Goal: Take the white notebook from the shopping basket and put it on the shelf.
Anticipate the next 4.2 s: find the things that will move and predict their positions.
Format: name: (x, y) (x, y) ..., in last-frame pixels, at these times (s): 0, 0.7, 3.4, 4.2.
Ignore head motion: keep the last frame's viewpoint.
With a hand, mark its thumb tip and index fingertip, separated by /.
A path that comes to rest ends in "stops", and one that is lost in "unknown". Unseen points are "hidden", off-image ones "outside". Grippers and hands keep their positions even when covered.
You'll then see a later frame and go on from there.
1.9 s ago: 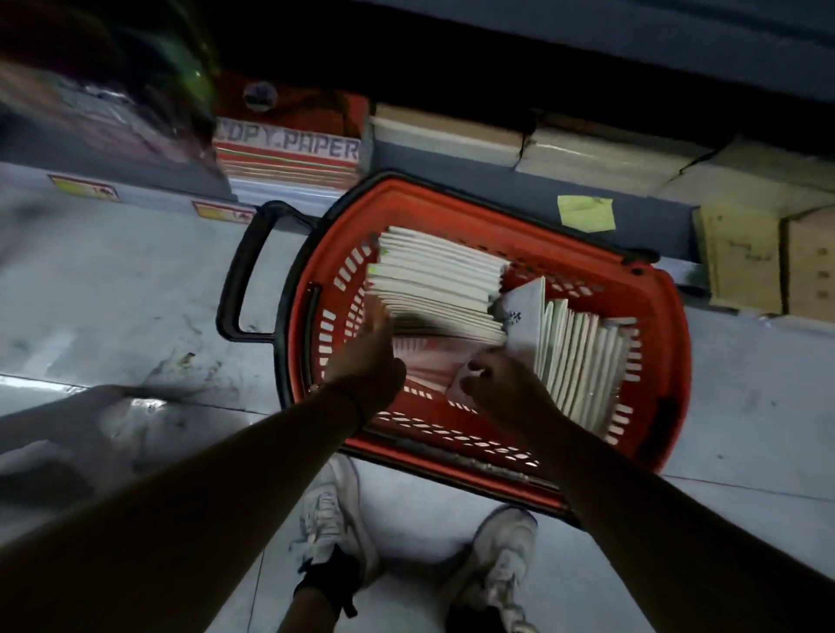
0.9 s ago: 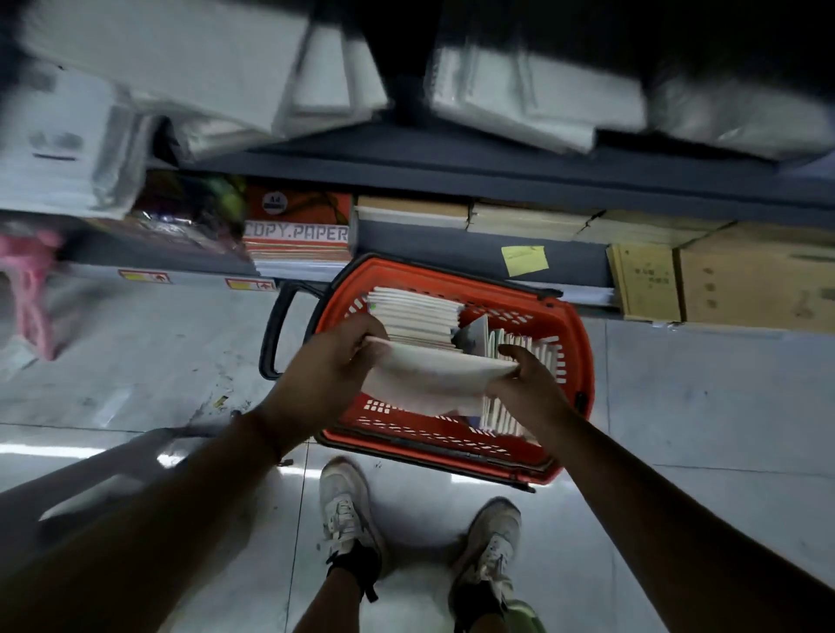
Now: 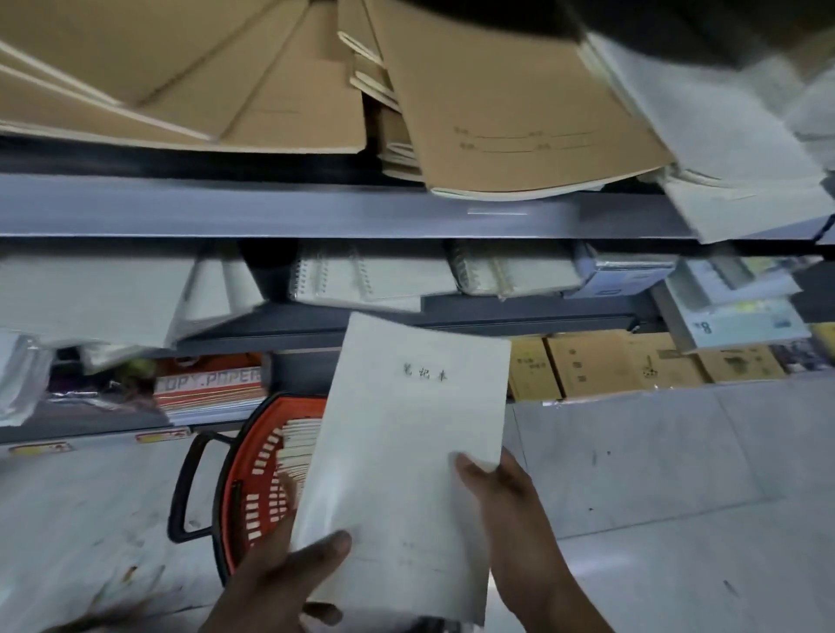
white notebook: (407, 467) outside hidden hidden
left hand: (367, 566)/(342, 483) outside/(787, 248) (293, 501)/(292, 493) (292, 487)/(306, 478)
right hand: (449, 461)/(448, 438) outside (358, 512)/(355, 486) (376, 503)/(377, 474)

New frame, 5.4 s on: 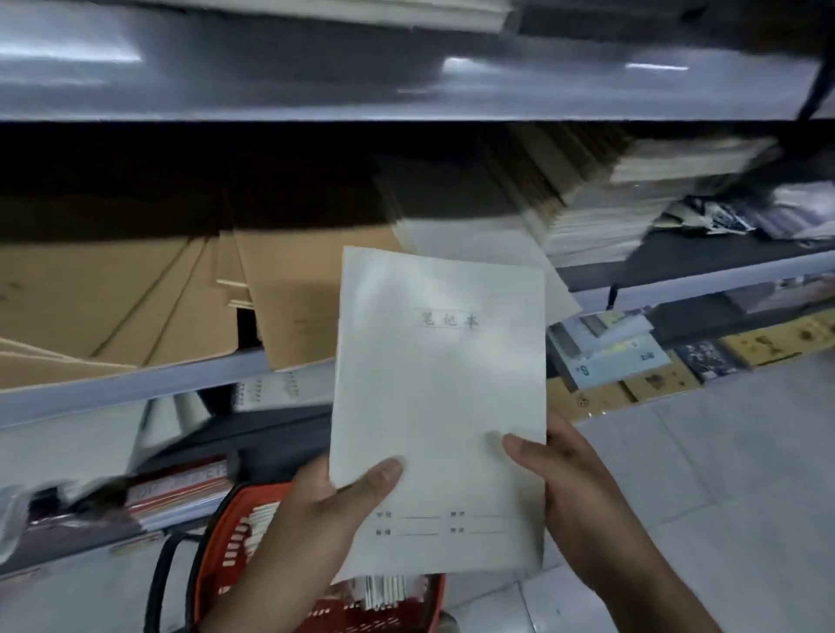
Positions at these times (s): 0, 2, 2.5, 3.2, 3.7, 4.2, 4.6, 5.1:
white notebook: (441, 411) (455, 238) stops
white notebook: hidden (303, 567) (303, 567) (306, 569) (308, 580) (308, 584) (287, 571) (320, 516)
left hand: (400, 467)/(404, 444) (267, 587)/(266, 582) unknown
right hand: (502, 448)/(490, 403) (348, 540)/(335, 515) unknown

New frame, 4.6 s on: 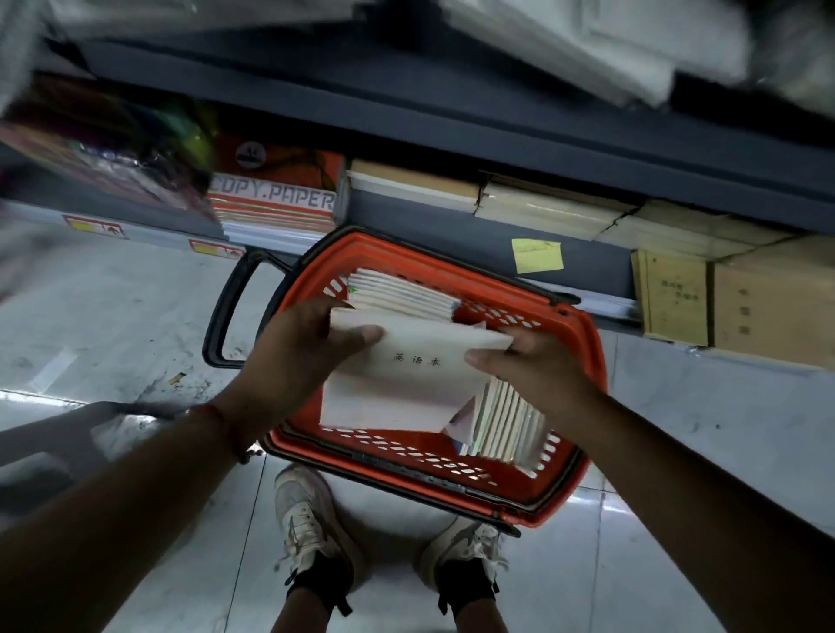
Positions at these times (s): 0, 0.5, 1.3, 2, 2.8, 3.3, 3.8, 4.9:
white notebook: (407, 372) (570, 317) hidden hidden hidden hidden hidden hidden
white notebook: (399, 369) (399, 369) (399, 369) (399, 369) (399, 369) (399, 369) (399, 369) (404, 390)
left hand: (376, 326)/(381, 322) (499, 393)/(501, 352) unknown
right hand: (465, 355)/(464, 343) (784, 196)/(711, 202) unknown

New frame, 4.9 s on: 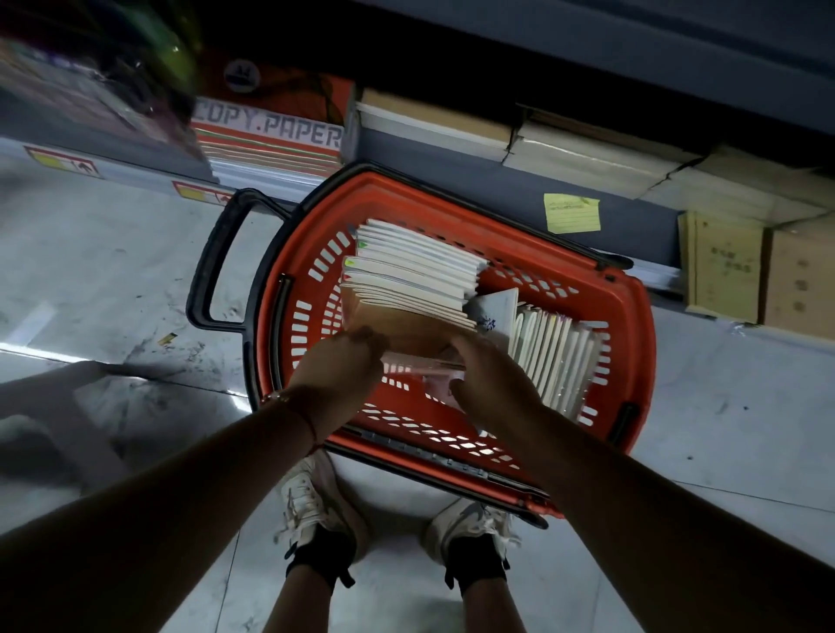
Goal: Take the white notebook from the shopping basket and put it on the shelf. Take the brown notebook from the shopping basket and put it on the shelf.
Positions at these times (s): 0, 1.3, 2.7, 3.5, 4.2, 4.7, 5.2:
brown notebook: (407, 329) (407, 329) (407, 329) (407, 329) (407, 329) (416, 337) (416, 351)

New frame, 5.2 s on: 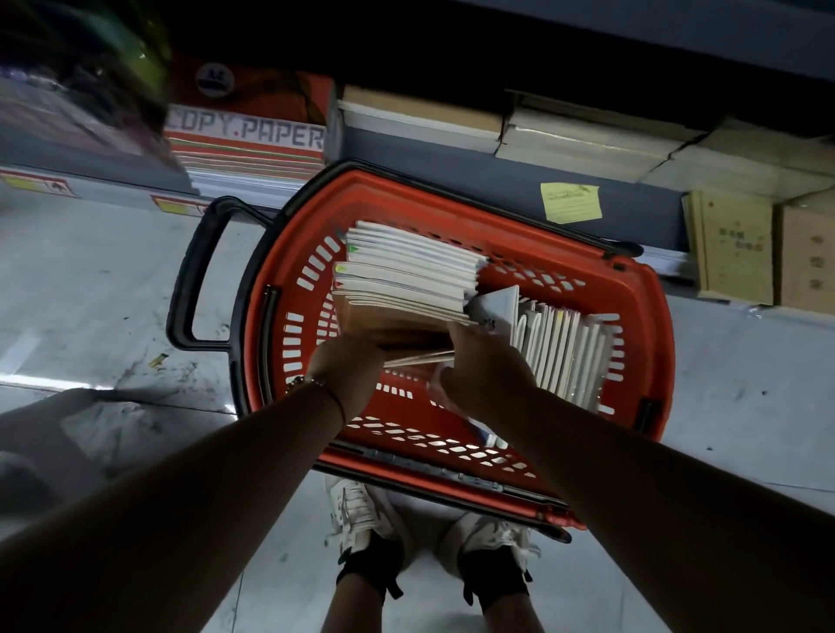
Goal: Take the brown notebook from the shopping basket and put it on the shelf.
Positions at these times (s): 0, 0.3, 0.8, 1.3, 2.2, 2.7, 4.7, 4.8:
brown notebook: (417, 356) (417, 364) (467, 412) outside hidden hidden hidden hidden
brown notebook: (398, 324) (398, 324) (398, 324) (398, 324) (398, 324) (398, 324) (405, 339) (405, 340)
left hand: (359, 362)/(365, 359) (361, 354)/(371, 352) (391, 406)/(416, 357) unknown
right hand: (449, 364)/(448, 337) (456, 378)/(446, 357) (588, 399)/(588, 379) unknown

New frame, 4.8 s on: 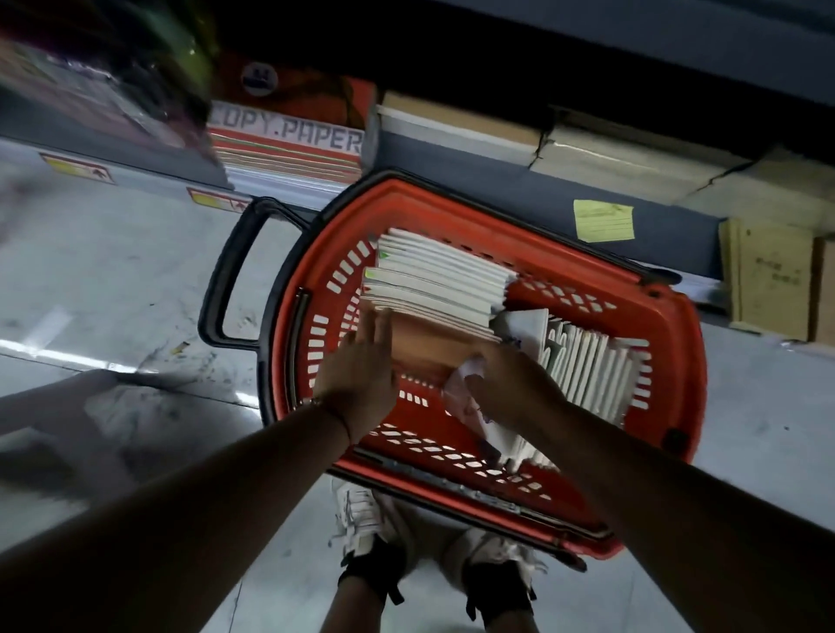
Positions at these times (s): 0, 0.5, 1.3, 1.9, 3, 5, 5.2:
brown notebook: (428, 350) (432, 350) (444, 378) hidden hidden hidden hidden
left hand: (391, 366)/(389, 302) (402, 332)/(379, 308) (388, 325)/(399, 327) unknown
right hand: (467, 374)/(463, 364) (490, 367)/(492, 322) (517, 364)/(520, 347) unknown

